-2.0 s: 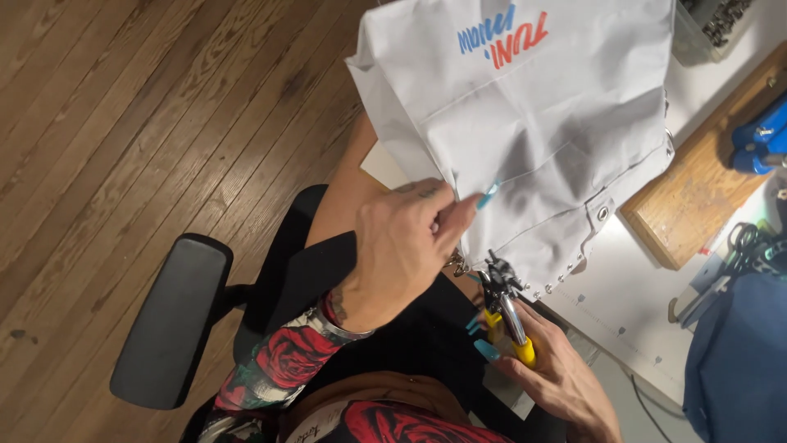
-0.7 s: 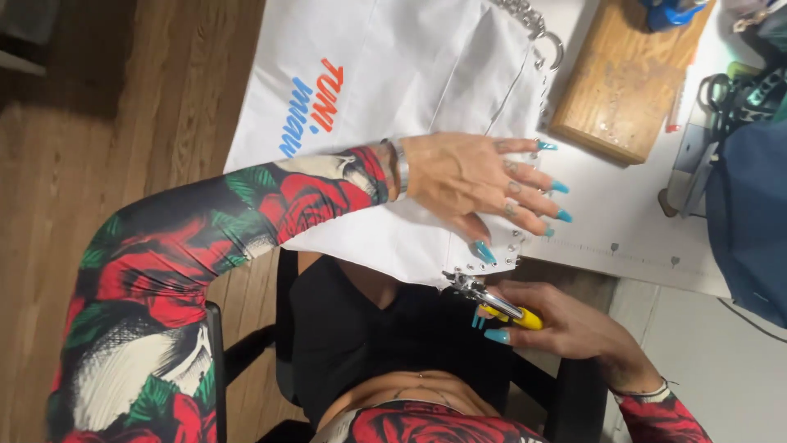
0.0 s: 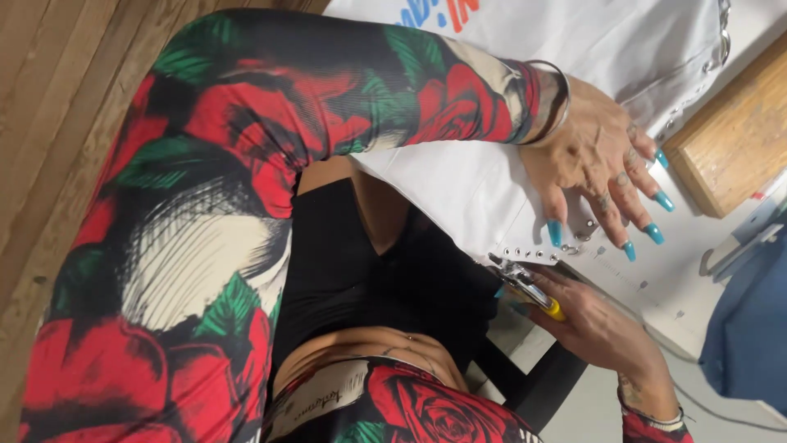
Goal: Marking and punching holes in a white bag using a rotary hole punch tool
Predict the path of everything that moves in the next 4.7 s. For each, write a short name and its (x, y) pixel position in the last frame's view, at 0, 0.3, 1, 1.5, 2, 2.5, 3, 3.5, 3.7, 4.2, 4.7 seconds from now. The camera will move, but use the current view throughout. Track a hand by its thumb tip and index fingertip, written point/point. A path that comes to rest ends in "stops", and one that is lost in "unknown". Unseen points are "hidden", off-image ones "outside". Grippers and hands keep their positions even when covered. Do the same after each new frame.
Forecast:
white studded tote bag: (541, 49) (550, 42) (528, 139) (603, 62) (599, 22) outside outside outside outside outside outside
yellow-handled rotary hole punch: (526, 287) (527, 283) (533, 305) (506, 315) (471, 245) (448, 225) (476, 234) (507, 231) (523, 237) (534, 244) (535, 238)
left hand: (504, 218)/(545, 175) (429, 146)/(422, 109) (338, 72)/(259, 72) outside unknown
right hand: (522, 312)/(515, 277) (529, 307)/(519, 277) (530, 330)/(527, 318) (506, 347)/(507, 336) (446, 293)/(420, 261) (420, 263)/(416, 274) (474, 281)/(475, 276) (481, 271)/(509, 280) (500, 286)/(493, 278) (515, 291)/(504, 272) (512, 274)/(502, 260)

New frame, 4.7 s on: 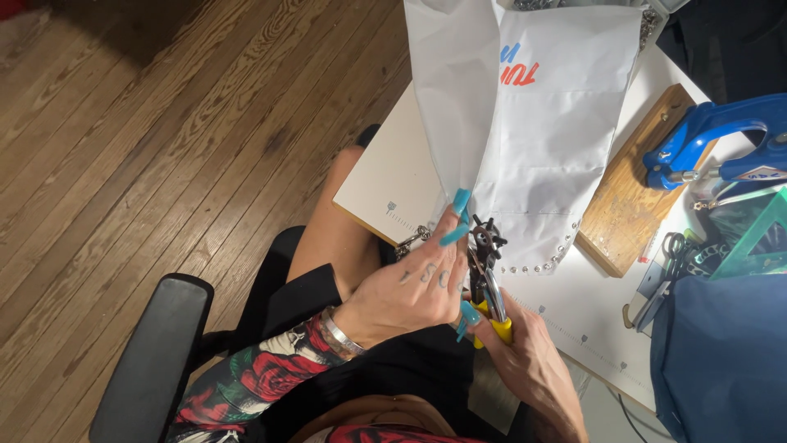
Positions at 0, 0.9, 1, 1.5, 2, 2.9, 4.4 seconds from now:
white studded tote bag: (526, 135) (518, 149) (514, 147) (509, 143) (509, 149) (499, 150) (497, 146)
yellow-handled rotary hole punch: (487, 289) (461, 299) (460, 299) (455, 307) (447, 313) (442, 312) (450, 311)
left hand: (465, 255)/(454, 235) (450, 191)/(423, 214) (450, 193)/(429, 213) (452, 189)/(422, 217) (456, 203)/(420, 227) (447, 209)/(401, 228) (442, 210)/(389, 230)
right hand: (474, 317)/(466, 309) (454, 323)/(460, 323) (454, 325)/(462, 322) (458, 337)/(474, 295) (450, 341)/(471, 297) (456, 328)/(467, 302) (438, 351)/(417, 320)

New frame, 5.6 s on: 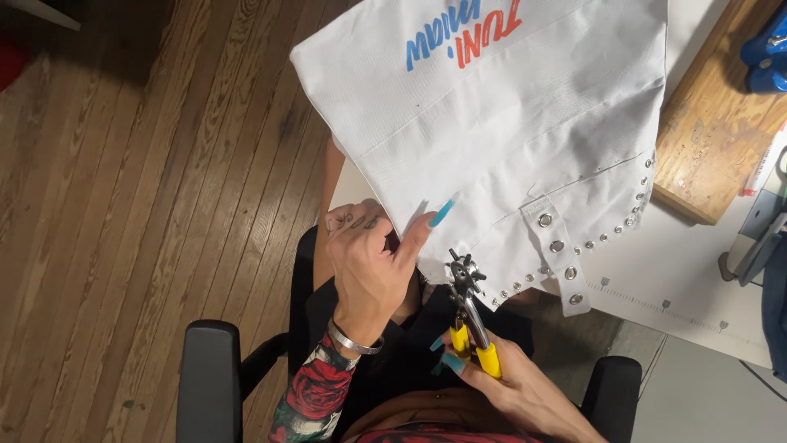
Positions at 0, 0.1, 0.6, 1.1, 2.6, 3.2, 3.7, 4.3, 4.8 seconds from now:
right hand: (455, 360)/(443, 350) (455, 361)/(443, 352) (454, 362)/(443, 358) (442, 359)/(451, 362) (444, 363)/(429, 339) (453, 368)/(433, 345) (451, 371)/(429, 345) (453, 366)/(434, 356) (454, 367)/(431, 350)

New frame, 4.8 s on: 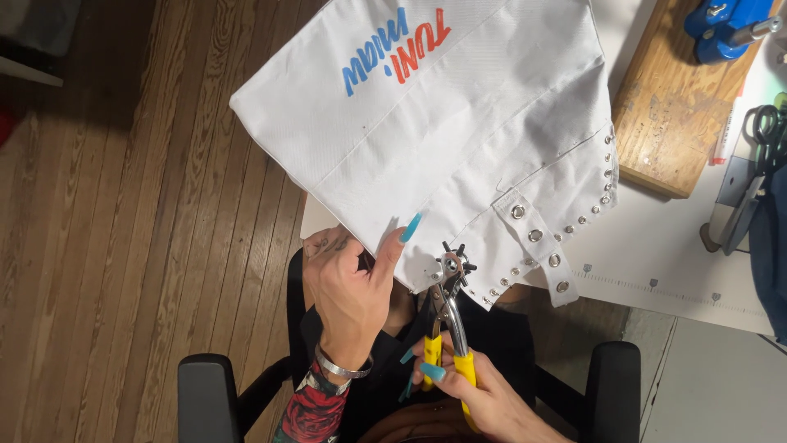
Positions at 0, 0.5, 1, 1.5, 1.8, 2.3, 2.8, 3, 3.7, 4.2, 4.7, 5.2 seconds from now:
white studded tote bag: (445, 130) (444, 129) (450, 130) (453, 134) (445, 130) (453, 140) (453, 154) (450, 136) (411, 118) (406, 129) (415, 147) (407, 163)
yellow-handled rotary hole punch: (448, 317) (448, 313) (450, 315) (457, 325) (507, 347) (526, 345) (473, 350) (472, 322) (457, 295) (471, 305) (482, 328) (464, 336)
left hand: (400, 233)/(364, 274) (401, 232)/(362, 276) (403, 235)/(364, 277) (403, 234)/(367, 274) (396, 214)/(361, 266) (437, 285)/(415, 246) (433, 274)/(433, 267) (432, 271)/(435, 263) (407, 293)/(419, 280) (422, 309)/(414, 310) (422, 313)/(428, 295) (418, 299)/(418, 309)
right hand: (436, 372)/(416, 357) (438, 369)/(419, 363) (435, 362)/(440, 381) (445, 373)/(429, 389) (498, 398)/(465, 390) (524, 405)/(495, 410) (474, 411)/(456, 409) (467, 374)/(450, 363) (450, 341)/(437, 343) (464, 346)/(464, 312) (471, 369)/(486, 331) (457, 380)/(448, 348)

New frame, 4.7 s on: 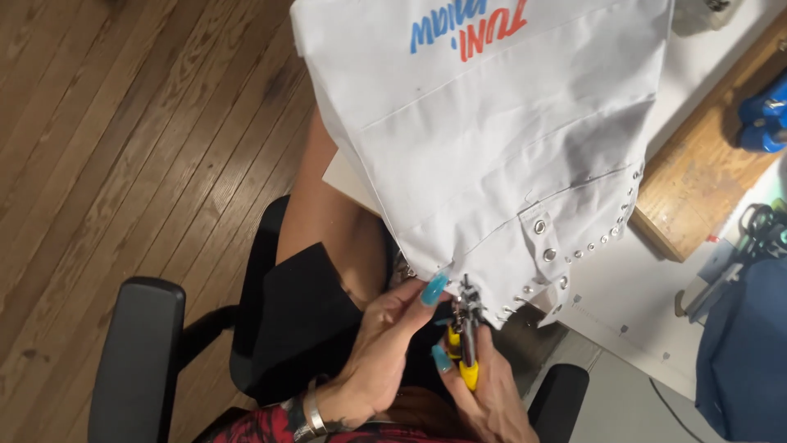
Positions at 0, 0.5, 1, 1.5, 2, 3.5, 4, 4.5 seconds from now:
white studded tote bag: (489, 129) (482, 143) (470, 139) (488, 153) (507, 162) (468, 146) (447, 153) (445, 150)
yellow-handled rotary hole punch: (467, 332) (454, 335) (454, 338) (458, 338) (483, 346) (497, 322) (473, 331) (484, 322)
left hand: (433, 300)/(438, 284) (436, 285)/(435, 295) (366, 281)/(346, 276) (413, 240)/(386, 288) (457, 330)/(425, 352) (464, 290)/(483, 276) (442, 303)/(446, 302) (434, 302)/(443, 311)
right hand: (446, 369)/(470, 336) (438, 376)/(431, 342) (431, 373)/(422, 350) (439, 383)/(427, 355) (466, 378)/(455, 360) (477, 350)/(469, 332) (454, 352)/(437, 357) (462, 346)/(456, 348)

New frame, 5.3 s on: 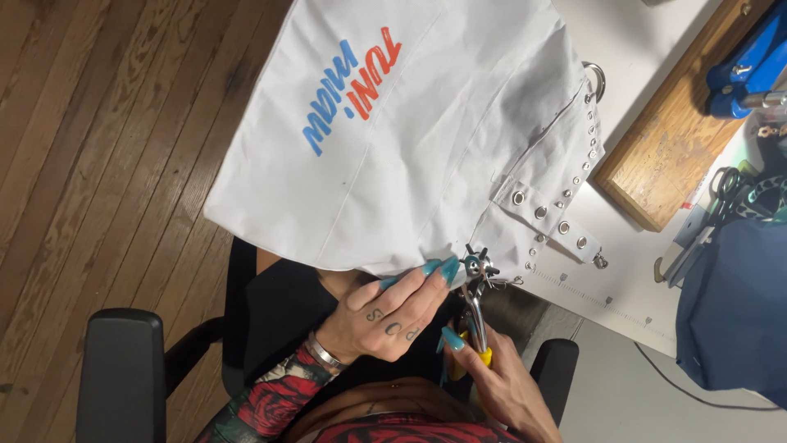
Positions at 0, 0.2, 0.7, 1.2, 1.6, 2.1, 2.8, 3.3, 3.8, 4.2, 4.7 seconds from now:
white studded tote bag: (418, 141) (417, 144) (415, 149) (420, 145) (420, 145) (419, 145) (422, 148) (421, 142) (420, 147) (419, 150) (400, 158)
yellow-handled rotary hole punch: (472, 314) (472, 318) (464, 330) (485, 324) (478, 319) (477, 318) (477, 317) (472, 313) (473, 319) (482, 315) (473, 309)
left hand: (427, 302)/(448, 287) (431, 296)/(443, 289) (431, 297)/(438, 288) (442, 311)/(448, 300) (433, 306)/(447, 293) (434, 311)/(446, 294) (433, 314)/(448, 295) (449, 308)/(454, 293) (462, 274)/(447, 297) (462, 306)/(463, 274) (451, 332)/(442, 297)
right hand: (457, 340)/(455, 358) (447, 349)/(441, 340) (456, 392)/(422, 351) (470, 370)/(457, 352) (462, 365)/(445, 343) (454, 358)/(451, 348) (455, 355)/(470, 368) (449, 347)/(445, 332) (452, 356)/(451, 355) (463, 349)/(447, 325) (466, 347)/(456, 345)

